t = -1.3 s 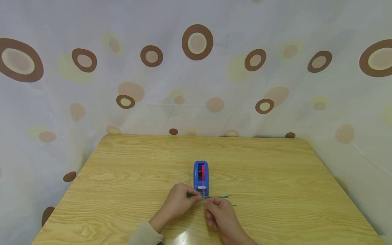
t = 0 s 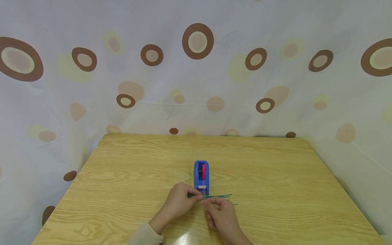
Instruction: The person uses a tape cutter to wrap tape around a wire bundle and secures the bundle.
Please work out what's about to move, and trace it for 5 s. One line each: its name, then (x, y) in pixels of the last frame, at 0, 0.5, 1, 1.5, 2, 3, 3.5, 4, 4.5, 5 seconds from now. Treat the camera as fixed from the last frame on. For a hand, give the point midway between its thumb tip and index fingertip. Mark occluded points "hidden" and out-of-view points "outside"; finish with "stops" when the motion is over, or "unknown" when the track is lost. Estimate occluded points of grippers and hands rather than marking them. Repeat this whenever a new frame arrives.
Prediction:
right hand: (208, 199) (208, 199) (208, 199) (208, 200) (208, 201) (208, 201) (211, 203) (211, 200) (210, 191) (212, 182)

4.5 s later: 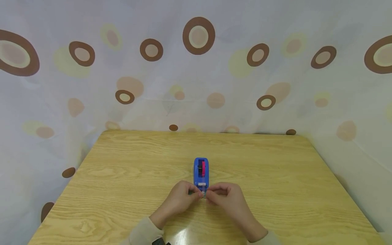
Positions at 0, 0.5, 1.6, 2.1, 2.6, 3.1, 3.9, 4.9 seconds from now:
right hand: (211, 189) (212, 179) (211, 185) (210, 191) (211, 192) (211, 192) (209, 194) (209, 195)

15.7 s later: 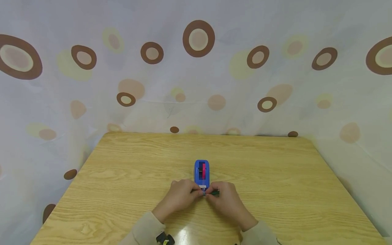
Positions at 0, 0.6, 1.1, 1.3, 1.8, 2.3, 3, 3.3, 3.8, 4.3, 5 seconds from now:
left hand: (208, 191) (208, 191) (207, 190) (207, 190) (208, 188) (207, 187) (207, 188) (204, 185) stops

